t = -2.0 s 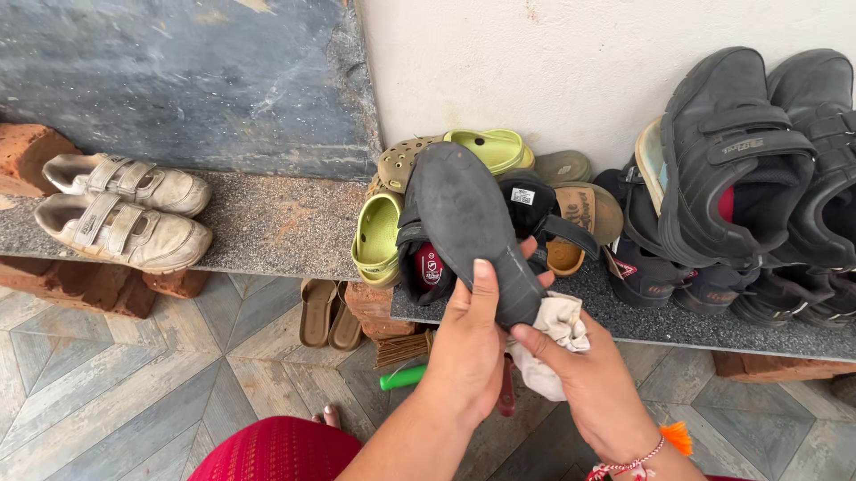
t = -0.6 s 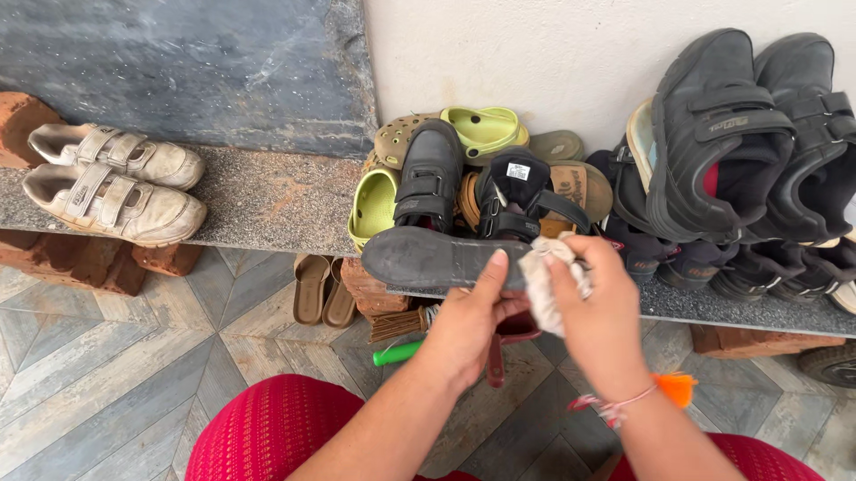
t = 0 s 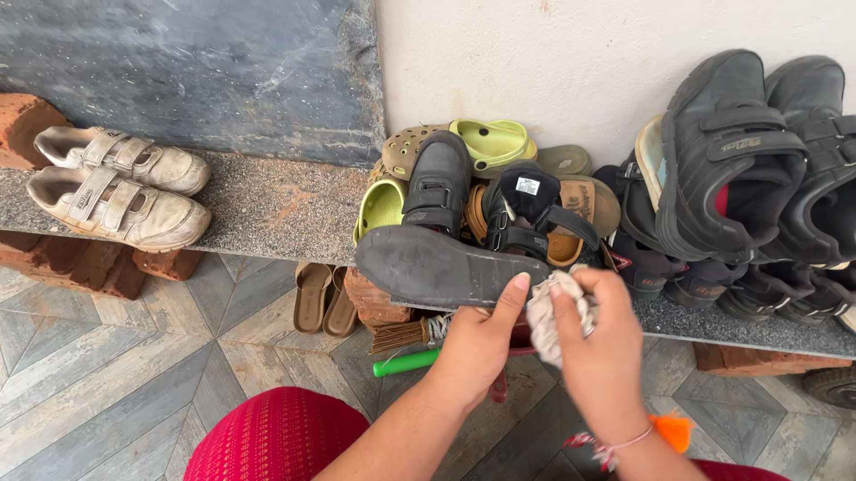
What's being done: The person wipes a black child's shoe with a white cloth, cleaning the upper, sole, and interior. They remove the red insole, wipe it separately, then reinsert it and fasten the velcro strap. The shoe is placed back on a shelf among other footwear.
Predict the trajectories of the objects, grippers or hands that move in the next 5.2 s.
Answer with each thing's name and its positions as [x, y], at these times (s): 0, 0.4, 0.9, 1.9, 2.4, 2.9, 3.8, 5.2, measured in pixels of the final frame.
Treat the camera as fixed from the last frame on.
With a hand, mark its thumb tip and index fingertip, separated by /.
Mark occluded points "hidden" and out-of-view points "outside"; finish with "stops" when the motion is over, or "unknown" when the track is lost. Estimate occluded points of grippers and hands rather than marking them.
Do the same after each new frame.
red insole with dark grey underside: [451, 270] [437, 267] [462, 285] [458, 258] [472, 247] [480, 266] [553, 329] [520, 318]
crumpled white cloth: [555, 315] [552, 318] [547, 350] [559, 367] [558, 385] [525, 268] [622, 264] [581, 323]
left hand: [515, 289]/[535, 319] [500, 271]/[525, 276] [519, 286]/[541, 294] [520, 294]/[529, 306] [498, 259]/[527, 238] [480, 271]/[531, 277] [553, 341]/[581, 339] [522, 295]/[540, 286]
right hand: [557, 293]/[573, 284] [565, 292]/[565, 266] [541, 301]/[523, 300] [560, 300]/[530, 302] [526, 335]/[525, 350] [507, 318]/[520, 286] [640, 287]/[633, 255] [600, 261]/[575, 269]

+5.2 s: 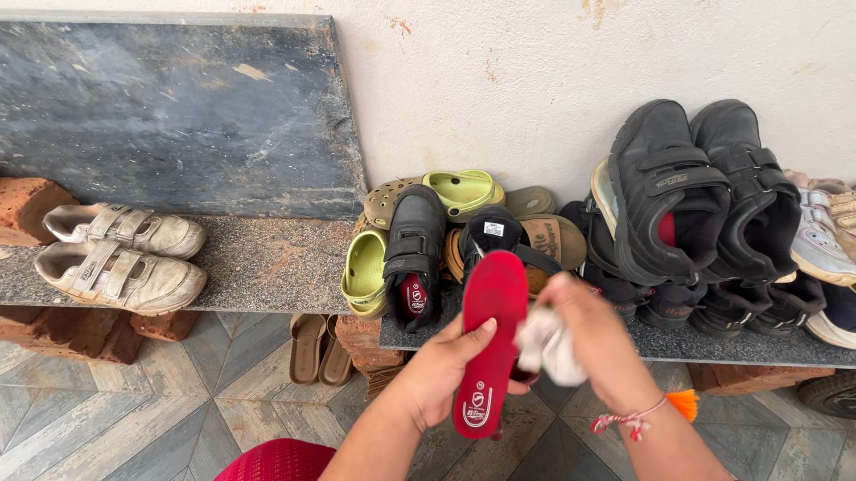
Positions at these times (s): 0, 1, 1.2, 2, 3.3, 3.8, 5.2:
red insole with dark grey underside: [491, 343] [494, 366] [496, 361] [491, 356] [506, 370] [516, 381] [464, 333]
crumpled white cloth: [548, 343] [514, 279] [512, 294] [491, 298] [526, 323] [528, 317] [568, 333]
left hand: [489, 322]/[508, 313] [479, 308]/[521, 338] [476, 302]/[523, 341] [473, 302]/[515, 325] [491, 319]/[528, 344] [508, 334]/[535, 362] [435, 302]/[469, 313]
right hand: [558, 286]/[540, 295] [519, 316]/[530, 289] [525, 317]/[525, 295] [510, 339]/[500, 314] [525, 322]/[524, 308] [535, 311]/[537, 292] [569, 293]/[578, 296]

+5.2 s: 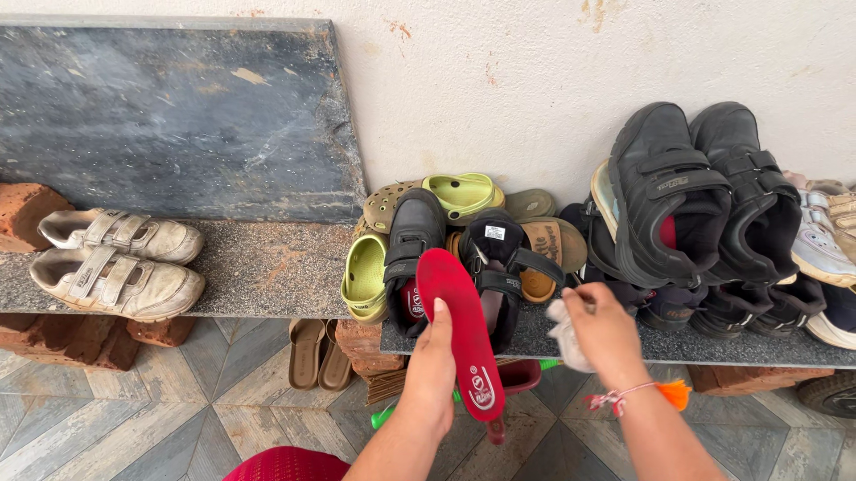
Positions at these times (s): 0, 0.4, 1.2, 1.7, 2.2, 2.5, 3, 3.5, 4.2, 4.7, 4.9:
red insole with dark grey underside: [464, 334] [455, 326] [532, 279] [520, 324] [489, 340] [491, 331] [495, 315] [496, 312] [498, 298] [497, 274] [495, 274]
crumpled white cloth: [570, 334] [558, 305] [576, 316] stops
small black velcro shoe: [494, 278] [494, 278] [483, 294] [489, 284] [485, 281] [491, 284] [490, 282] [494, 283] [494, 282] [491, 286] [485, 288]
left hand: [435, 303]/[470, 314] [422, 302]/[456, 309] [476, 313]/[460, 291] [476, 310]/[452, 300] [464, 307]/[457, 300] [467, 308]/[461, 300] [472, 310]/[462, 300] [468, 320]/[462, 298] stops
right hand: [569, 293]/[578, 296] [543, 328]/[574, 290] [557, 315]/[547, 285] [546, 362]/[537, 327] [496, 392]/[511, 366] [496, 393]/[507, 368] [497, 376]/[488, 329] [498, 372]/[493, 355] [490, 336]/[484, 333] [487, 326]/[482, 325] [485, 325]/[485, 323]

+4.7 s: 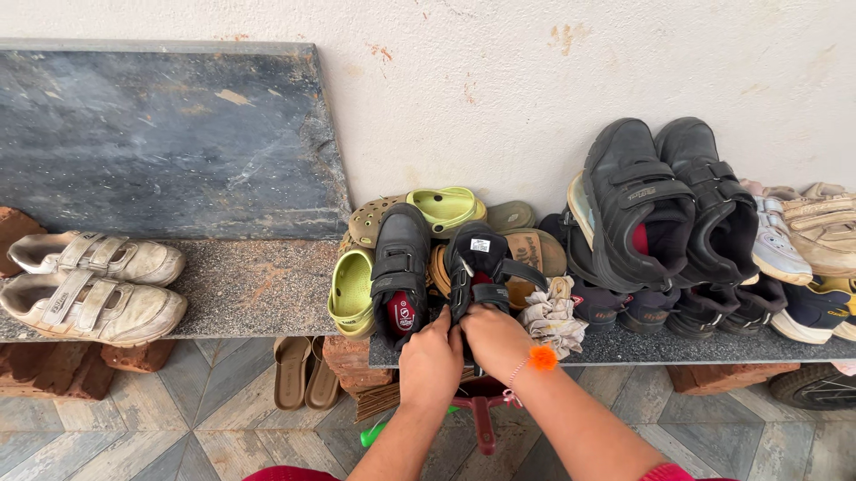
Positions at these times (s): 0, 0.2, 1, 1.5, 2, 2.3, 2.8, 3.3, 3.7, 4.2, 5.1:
red insole with dark grey underside: [481, 282] [478, 283] [479, 287] [478, 296] [480, 294] [484, 285] [487, 284] hidden hidden hidden [479, 302]
left hand: [454, 328]/[446, 309] [451, 330]/[444, 311] [450, 333]/[450, 316] [447, 326]/[445, 320] [447, 325]/[444, 322] [448, 326]/[442, 323] [466, 341]/[451, 315] [478, 340]/[460, 309] [478, 341]/[446, 304] [468, 347]/[448, 306] [458, 313]/[440, 300]
right hand: [474, 333]/[468, 332] [471, 332]/[471, 330] [463, 331]/[470, 330] [487, 343]/[466, 335] [479, 348]/[469, 349] [477, 336]/[461, 317] [482, 349]/[464, 331] [499, 359]/[486, 334] [499, 360]/[485, 344] [505, 363]/[500, 355] [539, 332]/[541, 302]

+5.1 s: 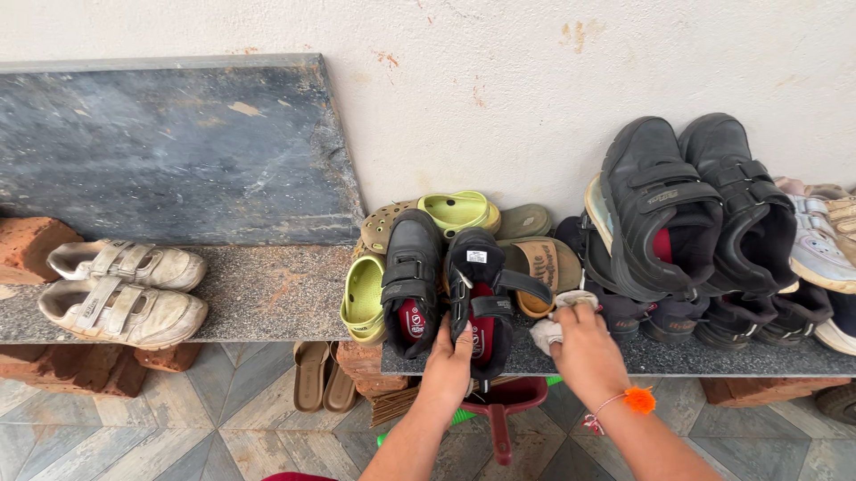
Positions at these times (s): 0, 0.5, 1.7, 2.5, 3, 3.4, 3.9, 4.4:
crumpled white cloth: [559, 318] [558, 315] [581, 316] [581, 316] [581, 316] [581, 316] [550, 327] [570, 307]
left hand: [467, 324]/[450, 310] [484, 335]/[451, 287] [458, 330]/[461, 254] [466, 325]/[488, 306] [470, 337]/[487, 328] [484, 337]/[491, 295] [493, 355]/[481, 316] [480, 350]/[484, 337]
right hand: [553, 344]/[555, 313] [540, 310]/[548, 301] [517, 318]/[530, 264] [518, 320]/[527, 265] [517, 318]/[523, 276] [513, 322]/[512, 286] [545, 334]/[551, 298] [566, 306]/[592, 271]

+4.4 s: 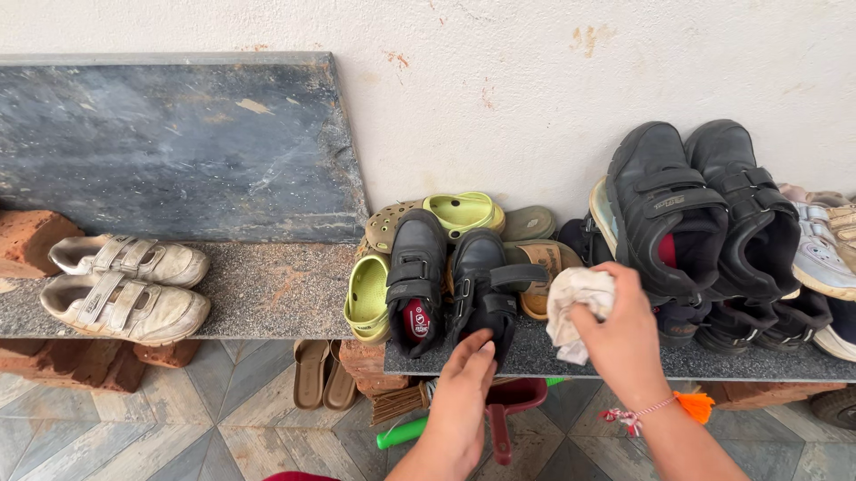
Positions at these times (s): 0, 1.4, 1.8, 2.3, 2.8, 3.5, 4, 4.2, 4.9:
red insole with dark grey underside: hidden hidden hidden [478, 342] hidden hidden hidden [489, 362] hidden
crumpled white cloth: [576, 307] [486, 282] [515, 242] [504, 273] [543, 311] [536, 328] [534, 330] [542, 325] [557, 300]
small black velcro shoe: [483, 297] [487, 301] [490, 296] [489, 302] [509, 313] [503, 322] [502, 320] [504, 321] [512, 324]
left hand: [485, 349]/[489, 336] [476, 327]/[480, 327] [470, 325]/[478, 321] [546, 362]/[510, 326] [503, 322]/[476, 288] [494, 326]/[462, 293] [484, 329]/[460, 297] [475, 315]/[467, 290] [534, 364]/[467, 296]
right hand: [572, 306]/[598, 272] [500, 281]/[486, 267] [525, 250]/[508, 237] [519, 292]/[497, 273] [523, 333]/[541, 299] [519, 354]/[532, 318] [517, 359]/[529, 322] [525, 352]/[536, 318] [545, 319]/[555, 288]

